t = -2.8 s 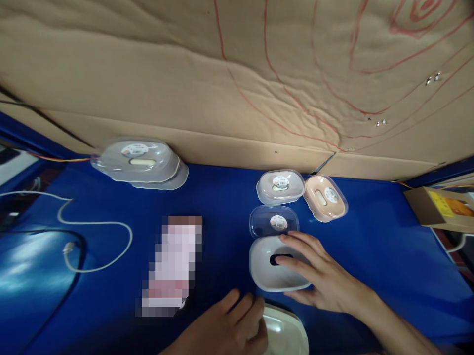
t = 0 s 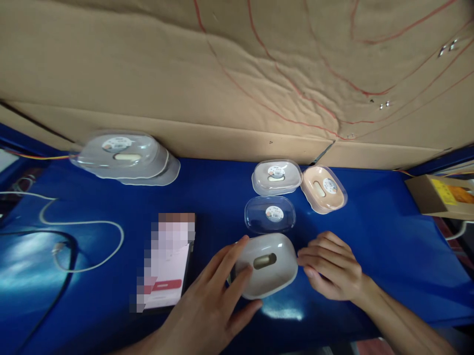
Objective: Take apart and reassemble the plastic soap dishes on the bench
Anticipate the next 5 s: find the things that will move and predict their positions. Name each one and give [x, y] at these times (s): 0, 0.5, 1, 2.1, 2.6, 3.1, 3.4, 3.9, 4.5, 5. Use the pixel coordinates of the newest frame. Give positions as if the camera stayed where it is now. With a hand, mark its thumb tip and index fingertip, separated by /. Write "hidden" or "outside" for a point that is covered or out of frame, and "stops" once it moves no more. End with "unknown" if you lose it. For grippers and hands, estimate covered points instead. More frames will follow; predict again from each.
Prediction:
clear soap dish lid with sticker: [270, 214] [269, 213] [277, 214] [259, 248] [260, 248] [262, 248] [262, 249] [262, 254] [250, 231] [233, 174]
grey slotted soap dish tray: [265, 265] [262, 263] [261, 258] [260, 252] [261, 252] [262, 253] [262, 253] [262, 257] [250, 235] [233, 179]
cream soap dish base: [264, 262] [262, 260] [260, 255] [255, 248] [255, 248] [256, 249] [256, 249] [257, 253] [245, 235] [232, 179]
left hand: [254, 292]/[254, 271] [244, 285]/[251, 258] [248, 279]/[252, 239] [256, 274]/[249, 227] [256, 279]/[251, 229] [259, 281]/[252, 231] [258, 277]/[252, 232] [252, 280]/[253, 238] [237, 252]/[238, 221] [221, 189]/[223, 161]
right hand: [304, 265]/[293, 265] [290, 240]/[281, 220] [299, 235]/[291, 215] [282, 268]/[270, 252] [291, 263]/[265, 266] [289, 268]/[261, 270] [290, 269]/[262, 271] [272, 280]/[267, 240] [275, 271]/[277, 225] [313, 206]/[327, 184]

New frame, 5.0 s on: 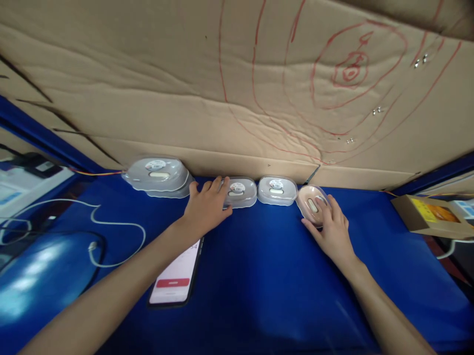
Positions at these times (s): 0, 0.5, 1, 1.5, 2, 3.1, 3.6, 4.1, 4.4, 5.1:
clear soap dish lid with sticker: [277, 188] [277, 188] [276, 208] [274, 262] [274, 226] [274, 207] stops
grey slotted soap dish tray: [277, 192] [277, 192] [277, 212] [274, 270] [276, 304] [271, 282] [286, 256] [278, 242] [277, 241] [268, 261]
cream soap dish base: [276, 192] [276, 192] [276, 212] [271, 268] [275, 300] [272, 289] [274, 295] [273, 301] [271, 292] [268, 262]
left hand: [227, 202]/[230, 180] [251, 255]/[265, 228] [237, 251]/[243, 224] [257, 300]/[262, 245] [249, 333]/[272, 284] [252, 313]/[260, 259] [253, 310]/[263, 263] [260, 320]/[252, 320] [260, 320]/[255, 310] [249, 281]/[258, 263]
right hand: [305, 219]/[315, 199] [282, 217]/[279, 196] [280, 231]/[275, 212] [284, 292]/[275, 253] [279, 244]/[274, 227] [278, 317]/[261, 279] [291, 275]/[281, 257] [282, 266]/[272, 246] [281, 281]/[270, 257] [278, 285]/[268, 258]

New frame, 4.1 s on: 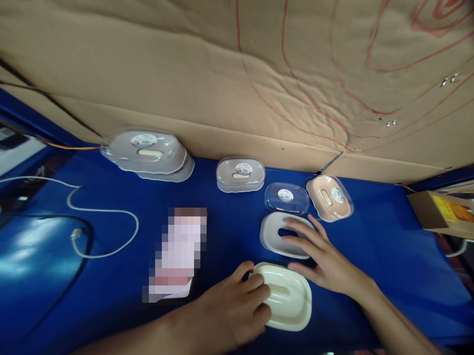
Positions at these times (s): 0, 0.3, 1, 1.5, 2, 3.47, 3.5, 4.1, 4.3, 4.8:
clear soap dish lid with sticker: [287, 198] [287, 198] [287, 198] [287, 198] [287, 198] [276, 254] [276, 255] [273, 253] [272, 252] [274, 256]
grey slotted soap dish tray: [287, 235] [287, 234] [277, 255] [273, 263] [271, 265] [276, 259] [275, 259] [274, 257] [272, 256] [274, 260]
cream soap dish base: [281, 296] [279, 286] [276, 256] [272, 260] [270, 262] [275, 257] stops
left hand: [268, 318]/[260, 317] [269, 318]/[264, 308] [257, 276]/[269, 260] [260, 293]/[273, 250] [254, 288]/[272, 250] [251, 274]/[266, 234] [251, 274]/[266, 235] [251, 271]/[266, 235] [250, 271]/[267, 236] [248, 276]/[265, 238]
right hand: [292, 262]/[282, 241] [292, 278]/[282, 253] [288, 282]/[279, 254] [291, 282]/[282, 247] [294, 250]/[291, 219] [291, 285]/[289, 263] [290, 286]/[288, 263] [289, 288]/[282, 253] [288, 287]/[283, 248] [287, 292]/[286, 251]

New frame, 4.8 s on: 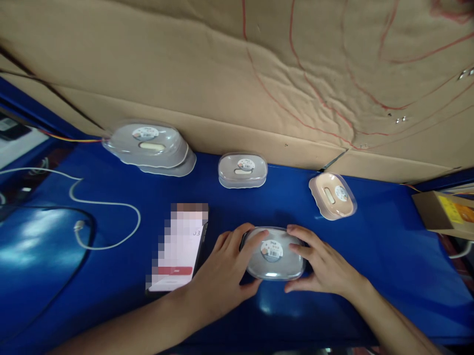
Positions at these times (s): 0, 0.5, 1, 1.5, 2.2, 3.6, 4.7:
clear soap dish lid with sticker: [275, 252] [273, 251] [274, 254] [288, 208] [294, 176] stops
grey slotted soap dish tray: [275, 256] [274, 256] [274, 258] [288, 212] [294, 180] stops
cream soap dish base: [273, 254] [272, 255] [272, 257] [288, 209] [293, 179] stops
clear soap dish lid with sticker: [334, 194] [334, 194] [334, 194] [334, 194] [339, 194] [293, 224] [288, 213]
peach slotted soap dish tray: [332, 197] [332, 197] [332, 197] [332, 197] [336, 197] [278, 277] [279, 265]
cream soap dish base: [330, 195] [330, 195] [330, 195] [330, 195] [332, 196] [276, 273] [276, 264]
left hand: [248, 271]/[266, 234] [250, 270]/[267, 234] [247, 273]/[268, 235] [252, 258]/[264, 227] [253, 262]/[269, 233] [252, 296]/[280, 256] [255, 292]/[273, 246]
right hand: [287, 288]/[287, 247] [286, 286]/[287, 247] [285, 283]/[280, 243] [297, 234]/[302, 208] [313, 218]/[318, 198] [299, 243]/[296, 220] [289, 298]/[276, 269]

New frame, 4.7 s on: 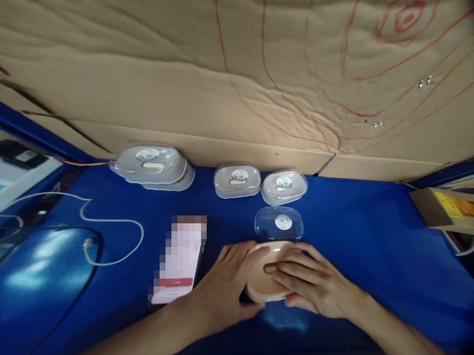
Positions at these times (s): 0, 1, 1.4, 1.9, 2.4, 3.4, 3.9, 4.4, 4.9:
clear soap dish lid with sticker: [279, 224] [279, 224] [279, 224] [279, 224] [279, 224] [279, 224] [276, 222] [275, 230] [265, 244]
peach slotted soap dish tray: [275, 271] [280, 263] [275, 258] [283, 291] [276, 285] [263, 263] [264, 271] [263, 254] [261, 251]
cream soap dish base: [273, 270] [278, 316] [279, 319] [284, 293] [275, 281] [260, 263] [260, 267] [262, 252] [262, 249]
left hand: [255, 301]/[270, 253] [270, 350]/[273, 353] [277, 352]/[286, 336] outside/[298, 346] [279, 333]/[293, 318] [260, 288]/[272, 253] [258, 295]/[273, 261] [254, 271]/[261, 242] [252, 268]/[262, 241]
right hand: [286, 304]/[273, 276] [294, 282]/[287, 273] [282, 286]/[276, 269] [308, 335]/[297, 331] unknown

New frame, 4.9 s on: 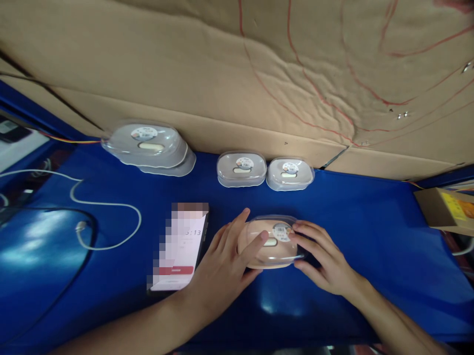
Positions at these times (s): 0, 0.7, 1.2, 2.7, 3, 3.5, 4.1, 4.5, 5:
clear soap dish lid with sticker: [241, 167] [241, 167] [241, 167] [241, 167] [241, 167] [261, 226] [302, 229] [284, 216] [283, 211]
grey slotted soap dish tray: [241, 171] [241, 171] [241, 171] [241, 171] [241, 171] [260, 229] [282, 263] [291, 293] [286, 270]
cream soap dish base: [241, 171] [241, 171] [241, 171] [241, 171] [241, 171] [258, 207] [281, 260] [288, 289] [285, 268]
clear soap dish lid with sticker: [276, 238] [268, 243] [268, 243] [324, 205] [334, 188] stops
peach slotted soap dish tray: [267, 244] [267, 247] [267, 247] [321, 208] [332, 191] [334, 188] stops
cream soap dish base: [268, 242] [265, 243] [263, 243] [321, 207] [332, 190] stops
left hand: [255, 259]/[268, 233] [255, 259]/[267, 229] [250, 261]/[264, 224] [252, 254]/[264, 222] [251, 217]/[256, 189] [255, 245]/[267, 225] [260, 288]/[277, 240] [268, 315]/[291, 270] [271, 303]/[278, 245]
right hand: [297, 262]/[291, 237] [287, 271]/[280, 249] [286, 269]/[277, 248] [334, 221]/[334, 208] [342, 206]/[347, 188] [295, 253]/[295, 220] [306, 254]/[305, 222] [291, 237]/[288, 214] [293, 312]/[277, 263]

